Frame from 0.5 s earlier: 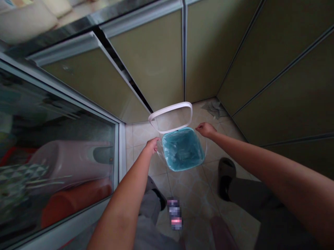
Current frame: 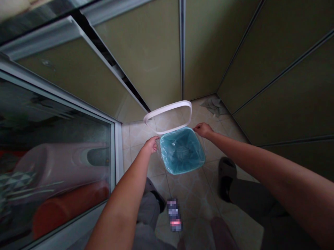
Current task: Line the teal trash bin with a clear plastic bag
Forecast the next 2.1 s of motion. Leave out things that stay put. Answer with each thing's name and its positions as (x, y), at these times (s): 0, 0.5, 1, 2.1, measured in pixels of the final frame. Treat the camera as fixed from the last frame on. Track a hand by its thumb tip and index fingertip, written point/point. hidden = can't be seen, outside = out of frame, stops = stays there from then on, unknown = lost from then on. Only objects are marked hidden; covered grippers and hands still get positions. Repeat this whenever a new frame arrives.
white hinged rim of the teal bin: (169, 117) (169, 117) (175, 127) (180, 152)
left hand: (159, 137)/(158, 139) (154, 132)/(155, 135) (150, 134)/(153, 135) (169, 172)/(162, 152)
right hand: (193, 129)/(194, 131) (198, 123)/(199, 121) (197, 125)/(193, 122) (197, 153)/(196, 153)

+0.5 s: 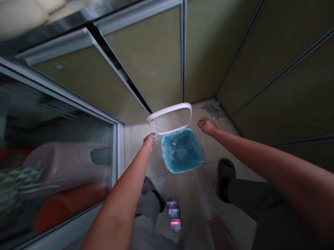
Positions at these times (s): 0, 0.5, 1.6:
white hinged rim of the teal bin: (170, 119) (175, 127) (180, 151)
left hand: (156, 132)/(156, 135) (152, 133)/(154, 134) (170, 171)/(163, 152)
right hand: (197, 124)/(199, 122) (197, 126)/(193, 123) (197, 152)/(196, 152)

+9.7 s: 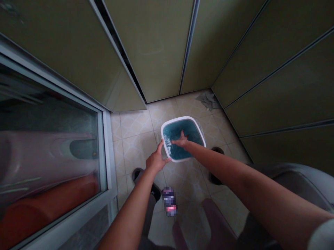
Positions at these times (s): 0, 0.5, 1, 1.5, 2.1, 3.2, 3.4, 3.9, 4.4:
left hand: (170, 159)/(162, 141) (171, 159)/(161, 141) (170, 160)/(163, 142) (183, 186)/(181, 170) unknown
right hand: (169, 142)/(181, 131) (169, 143)/(184, 131) (183, 146)/(181, 145) (216, 178)/(211, 176) unknown

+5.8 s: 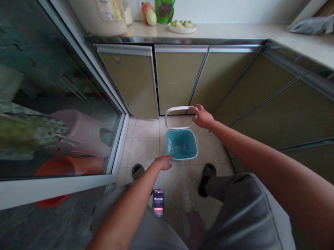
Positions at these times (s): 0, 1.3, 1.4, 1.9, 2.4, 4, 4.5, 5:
clear plastic bag: (182, 144) (182, 145) (183, 144) (190, 151) (230, 175) (219, 221) (193, 192) (183, 172)
left hand: (171, 167)/(173, 157) (160, 142)/(161, 144) (160, 142)/(160, 145) (159, 136)/(157, 139) (156, 158)/(156, 155) outside (167, 182)/(161, 183) (164, 157)/(159, 159)
right hand: (194, 118)/(190, 107) (203, 138)/(203, 140) (205, 139)/(205, 141) (222, 132)/(222, 136) (304, 144)/(290, 149) (272, 245)/(260, 231) (220, 174)/(225, 179) (207, 156)/(209, 159)

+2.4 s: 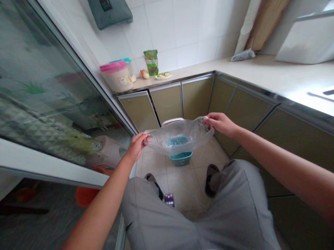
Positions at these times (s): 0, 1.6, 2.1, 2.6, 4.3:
clear plastic bag: (177, 137) (191, 174) (184, 171) (181, 167) (179, 166)
white hinged rim of the teal bin: (174, 125) (174, 125) (174, 125) (174, 125) (175, 138)
left hand: (148, 135)/(149, 136) (159, 189)/(157, 198) (166, 168)/(162, 170) (166, 158)/(163, 160) (164, 149)/(162, 148)
right hand: (201, 119)/(206, 124) (217, 177)/(220, 180) (201, 157)/(206, 160) (199, 153)/(202, 155) (186, 140)/(187, 140)

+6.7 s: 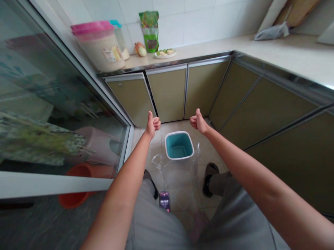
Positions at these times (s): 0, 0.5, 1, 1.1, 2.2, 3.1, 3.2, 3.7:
white hinged rim of the teal bin: (180, 145) (180, 145) (180, 145) (178, 146) (175, 129) (175, 123) stops
left hand: (147, 111)/(154, 124) (154, 133)/(155, 141) (159, 158)/(157, 155) (159, 159)/(158, 155) (158, 158)/(160, 158) (158, 158)/(161, 159) (159, 158)/(161, 159) (162, 161)/(162, 161)
right hand: (199, 109)/(195, 122) (188, 132)/(188, 143) (184, 159)/(182, 158) (184, 160)/(182, 159) (181, 125)/(180, 124) (183, 123)/(181, 115) (187, 126)/(186, 117) (195, 152)/(199, 155)

